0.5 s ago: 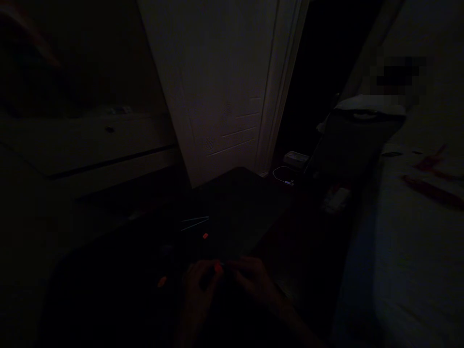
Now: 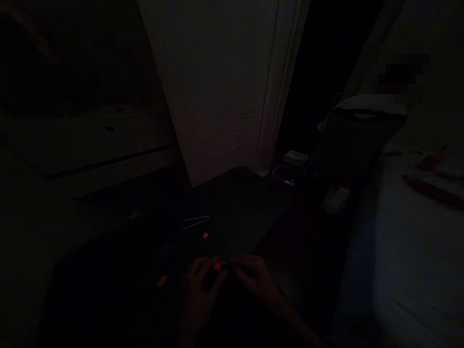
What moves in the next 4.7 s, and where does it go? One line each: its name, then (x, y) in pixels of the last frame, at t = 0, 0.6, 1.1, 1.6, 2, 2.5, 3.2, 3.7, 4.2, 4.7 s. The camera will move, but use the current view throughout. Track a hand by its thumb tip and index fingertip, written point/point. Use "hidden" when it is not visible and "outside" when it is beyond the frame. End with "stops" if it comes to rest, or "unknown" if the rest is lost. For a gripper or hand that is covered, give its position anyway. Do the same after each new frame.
thin craft knife: (230, 265) (230, 266) (229, 269) (229, 267) (229, 266) (230, 265) (229, 267) (227, 270) (230, 266) (224, 273)
left hand: (222, 269)/(219, 259) (221, 268)/(218, 266) (222, 269)/(218, 267) (221, 269)/(219, 266) (221, 270)/(220, 265) (222, 268)/(221, 265) (220, 272)/(218, 264) (219, 274)/(217, 268) (218, 268)/(212, 266) (213, 275)/(212, 270)
right hand: (231, 266)/(224, 265) (229, 266)/(222, 266) (227, 269)/(217, 270) (230, 264)/(221, 265) (227, 266)/(219, 267) (228, 263)/(220, 266) (229, 267)/(217, 269) (224, 268)/(217, 270) (229, 262)/(222, 265) (225, 282)/(211, 272)

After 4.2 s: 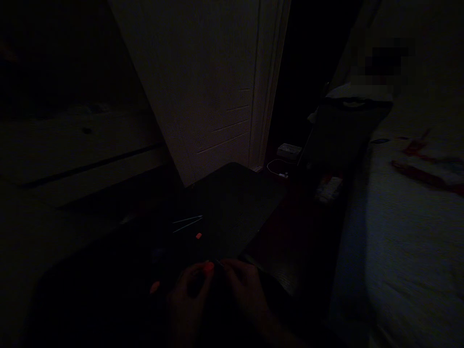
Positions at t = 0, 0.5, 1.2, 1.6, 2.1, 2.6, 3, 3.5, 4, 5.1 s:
small orange piece: (209, 267) (205, 274) (210, 278) stops
thin craft knife: (223, 266) (218, 274) (222, 271) (223, 270) stops
left hand: (212, 269)/(205, 268) (206, 277)/(205, 272) (210, 282)/(211, 272) stops
right hand: (222, 263)/(215, 265) (219, 283)/(204, 274) (227, 277)/(213, 276) (225, 274)/(220, 280) (227, 275)/(221, 281) (229, 277)/(222, 284) (227, 277)/(221, 283) (226, 276)/(219, 281) (229, 278)/(222, 286) (229, 278)/(217, 277)

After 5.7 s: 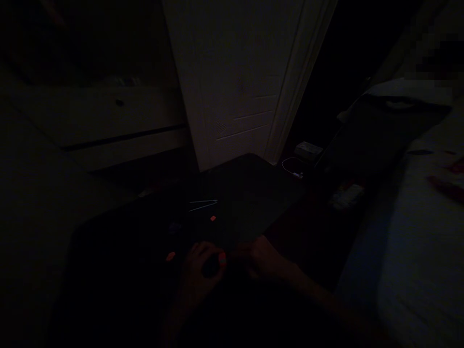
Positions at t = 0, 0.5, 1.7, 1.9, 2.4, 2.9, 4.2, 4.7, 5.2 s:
small orange piece: (222, 258) (222, 260) (218, 255) (215, 251) stops
thin craft knife: (237, 252) (237, 252) (233, 245) (231, 246) (228, 248) (225, 244) (226, 249) stops
left hand: (220, 262)/(224, 255) (222, 261)/(225, 256) (220, 259)/(220, 252) (214, 254)/(215, 248) (214, 256)/(212, 248) (215, 257)/(216, 250) stops
right hand: (243, 262)/(233, 264) (243, 258)/(234, 259) (234, 248)/(226, 249) (230, 251)/(220, 245) (225, 251)/(220, 251) (220, 247)/(224, 252) (221, 257)/(227, 262) (220, 255)/(226, 261) (220, 252)/(224, 258)

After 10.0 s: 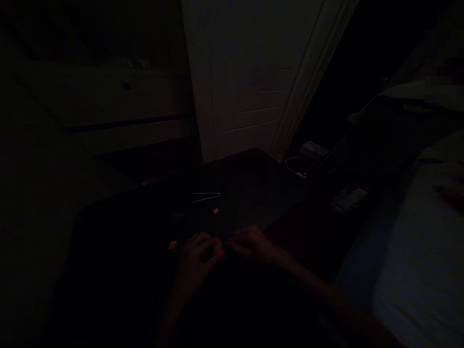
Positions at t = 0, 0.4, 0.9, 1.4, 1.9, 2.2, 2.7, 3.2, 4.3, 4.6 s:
right hand: (226, 246)/(225, 249) (225, 242)/(229, 250) (226, 247)/(228, 253) (227, 248)/(226, 252) (226, 240)/(230, 249) (229, 241)/(231, 249) (229, 250)/(231, 254) (227, 242)/(230, 248) (232, 250)/(224, 241) (235, 253)/(226, 250)

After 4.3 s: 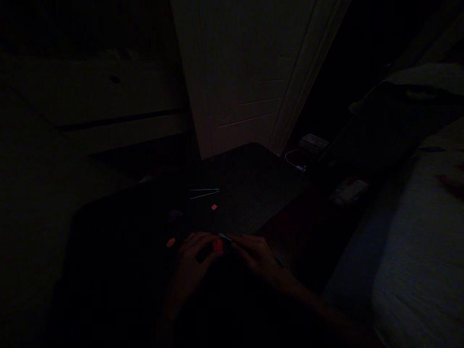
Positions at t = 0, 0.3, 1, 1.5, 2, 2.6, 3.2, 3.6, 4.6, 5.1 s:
right hand: (231, 246)/(223, 238) (233, 249)/(225, 246) (231, 252)/(225, 255) (234, 253)/(224, 250) (236, 248)/(225, 242) (235, 252)/(225, 248) (234, 252)/(226, 252) (236, 252)/(230, 258) (235, 251)/(225, 255) (235, 249)/(230, 247)

